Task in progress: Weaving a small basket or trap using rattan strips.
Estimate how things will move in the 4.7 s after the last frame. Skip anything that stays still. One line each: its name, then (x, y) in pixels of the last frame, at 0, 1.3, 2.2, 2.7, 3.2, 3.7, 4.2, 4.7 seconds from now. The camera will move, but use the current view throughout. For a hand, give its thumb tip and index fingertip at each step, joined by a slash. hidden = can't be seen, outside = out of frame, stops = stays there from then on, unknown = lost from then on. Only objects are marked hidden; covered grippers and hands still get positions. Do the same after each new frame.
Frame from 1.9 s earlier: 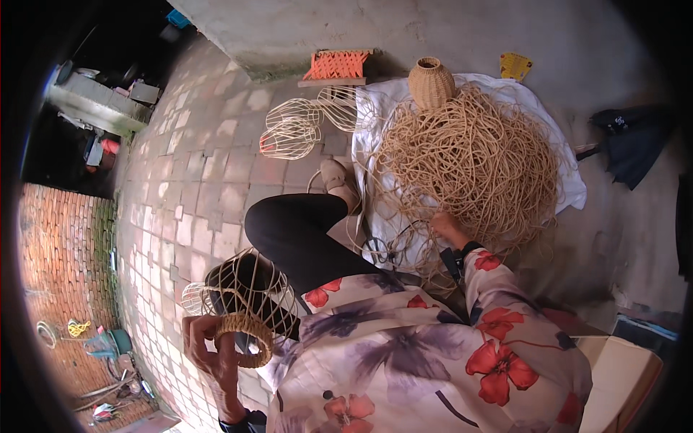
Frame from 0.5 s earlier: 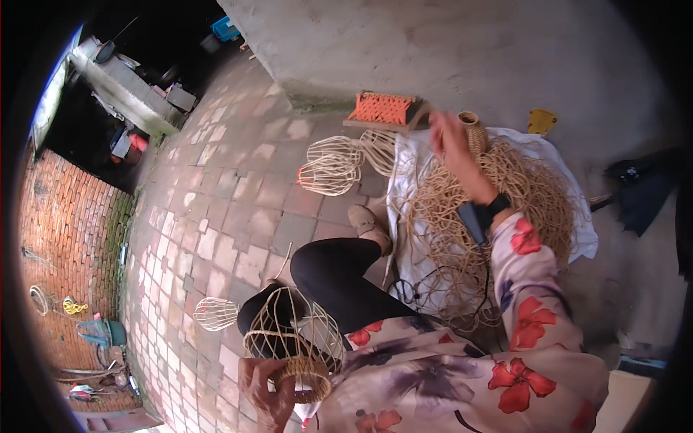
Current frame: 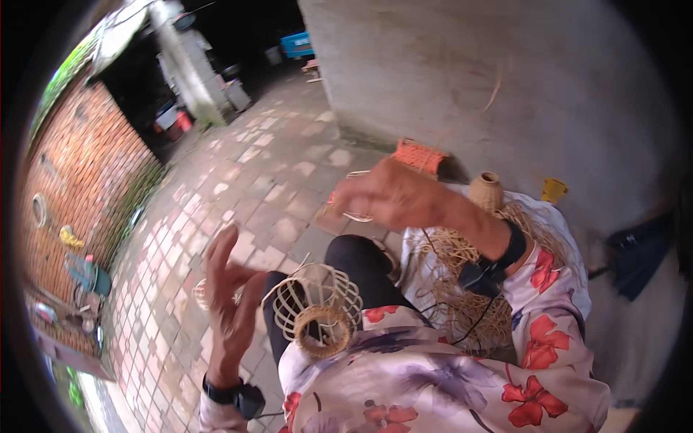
partly woven rattan basket with open ribs and woven neck: (317, 309) (317, 309) (319, 307) (324, 295) (325, 300) (318, 300) (309, 303) (321, 297)
long tan rattan strip: (349, 212) (280, 273) (288, 282) (268, 298) (261, 306) (260, 306) (255, 308) (263, 301)
left hand: (260, 277)/(237, 236) (231, 301)/(241, 301) (278, 307)/(279, 298) (298, 331)/(298, 329) (309, 323)/(311, 322) (293, 324)/(288, 317) (309, 312)/(314, 310) (293, 308)/(291, 303)
right hand: (348, 209)/(341, 210) (330, 247)/(328, 247) (306, 259)/(308, 255) (323, 263)/(317, 262) (301, 305)/(291, 298) (305, 317)/(301, 311) (295, 303)/(289, 300) (303, 296)/(303, 290)

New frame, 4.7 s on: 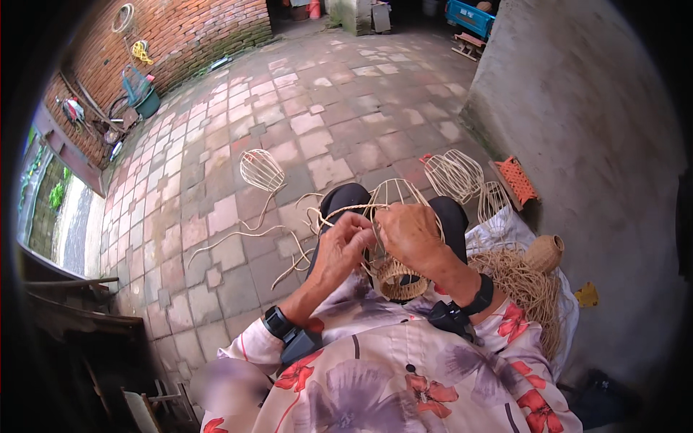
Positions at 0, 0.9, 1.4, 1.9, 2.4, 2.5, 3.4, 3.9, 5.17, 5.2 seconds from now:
long tan rattan strip: (341, 208) (383, 206) (365, 200) (380, 200) (384, 215) (385, 214) (398, 212) (400, 210) (410, 226) (412, 226)
left hand: (370, 233)/(368, 227) (347, 221)/(346, 214) (384, 243)/(380, 235) (374, 232)/(375, 226) (359, 233)/(355, 227) (362, 230)/(358, 225) (384, 232)/(383, 227) (390, 234)/(392, 229) (400, 221)/(397, 214) (402, 220)/(401, 208)
right hand: (383, 228)/(386, 223) (430, 241)/(427, 241) (392, 216)/(391, 216) (411, 229)/(407, 211) (422, 238)/(425, 235) (430, 238)/(433, 235) (411, 236)/(409, 232) (410, 234)/(412, 234) (425, 263)/(424, 265) (427, 261)/(425, 263)

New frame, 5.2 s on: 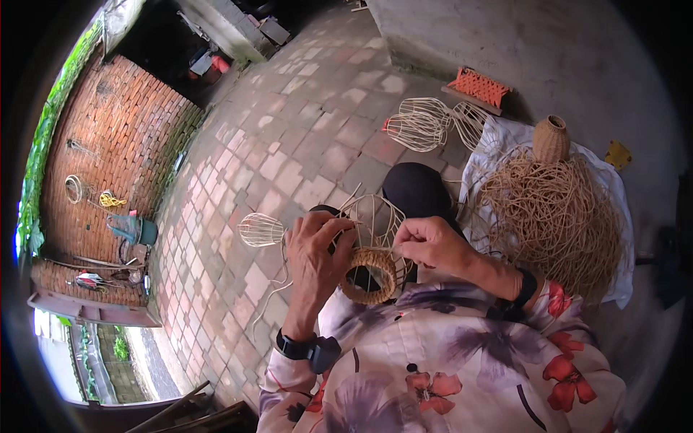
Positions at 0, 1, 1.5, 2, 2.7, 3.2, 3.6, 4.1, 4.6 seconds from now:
long tan rattan strip: (363, 227) (371, 235) (378, 236) (380, 232) (383, 235) (381, 237) (389, 235) (389, 229) (386, 229)
left hand: (349, 229)/(343, 219) (370, 243)/(367, 237) (369, 248)/(371, 245) (367, 249)/(370, 229) (372, 245)/(371, 243) (369, 246)/(372, 246) (380, 255)/(383, 251) (382, 254)/(380, 245) (380, 254)/(378, 244)
right hand: (398, 250)/(399, 252) (387, 232)/(382, 218) (401, 247)/(387, 246) (404, 241)/(395, 239) (397, 240)/(389, 238) (392, 247)/(384, 249) (390, 247)/(395, 254) (391, 240)/(404, 251) (380, 242)/(383, 245)

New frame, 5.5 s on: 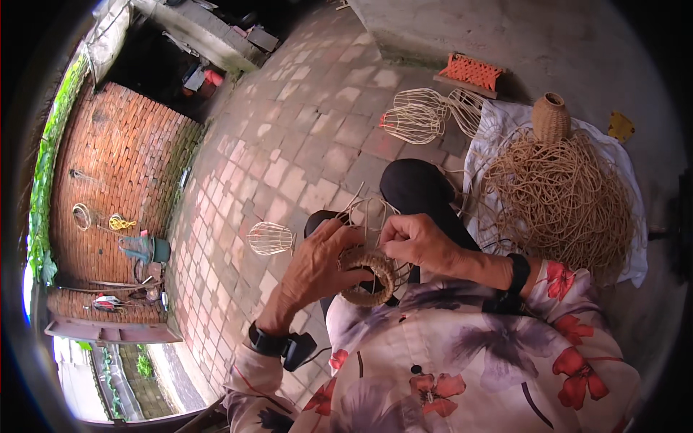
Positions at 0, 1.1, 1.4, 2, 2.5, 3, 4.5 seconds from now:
long tan rattan strip: (366, 233) (386, 246) (385, 245) (321, 238) (370, 240) (355, 241) (321, 287)
left hand: (365, 267)/(359, 243) (379, 254)/(374, 246) (383, 254)/(376, 242) (389, 253)/(392, 236) (354, 234)/(363, 221) (337, 246)/(340, 239) (314, 293)/(314, 298)
right hand: (385, 251)/(386, 249) (393, 258)/(394, 255) (389, 257)/(391, 259) (395, 251)/(398, 255) (385, 261)/(388, 260) (385, 232)/(380, 224) (344, 226)/(358, 221)

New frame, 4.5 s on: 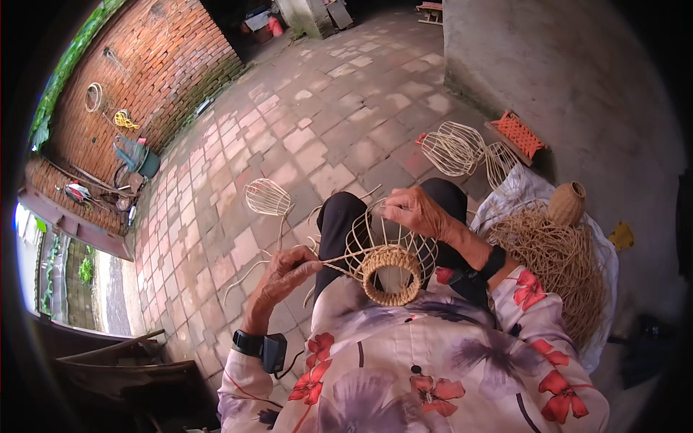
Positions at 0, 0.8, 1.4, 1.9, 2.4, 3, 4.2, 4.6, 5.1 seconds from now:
long tan rattan strip: (328, 262) (342, 238) (335, 213) (333, 206) (331, 216) (339, 201) (325, 230) (324, 212) (336, 248)
left hand: (320, 264)/(315, 270) (363, 247)/(362, 247) (355, 230)/(353, 230) (381, 223)/(378, 220) (373, 230)/(371, 218) (378, 221)/(376, 223) (266, 253)/(260, 240) (288, 223)/(294, 224) (336, 246)/(334, 235)
right hand: (381, 212)/(390, 214) (409, 228)/(427, 231) (405, 227)/(419, 230) (407, 228)/(415, 229) (385, 225)/(390, 220) (408, 214)/(423, 222) (415, 208)/(428, 218) (417, 210)/(425, 216) (385, 220)/(381, 213)

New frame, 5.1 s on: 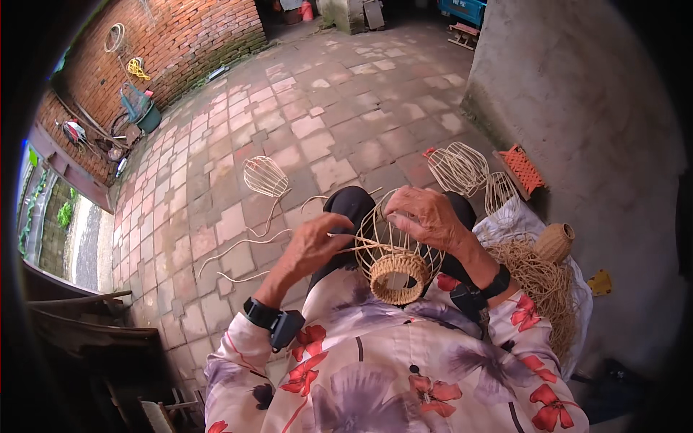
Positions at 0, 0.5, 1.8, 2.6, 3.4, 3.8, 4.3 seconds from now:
long tan rattan strip: (341, 238) (350, 265) (342, 233) (357, 188) (354, 229) (338, 186) (381, 178)
left hand: (342, 236)/(341, 224) (352, 265)/(348, 266) (353, 240)/(360, 245) (390, 242)/(386, 222) (341, 250)/(340, 241) (350, 215)/(358, 220) (393, 218)/(399, 212)
right hand: (399, 219)/(397, 211) (394, 212)/(399, 211) (399, 219)/(404, 218) (417, 209)/(430, 221) (419, 203)/(431, 218) (422, 200)/(432, 216) (440, 202)/(443, 210)

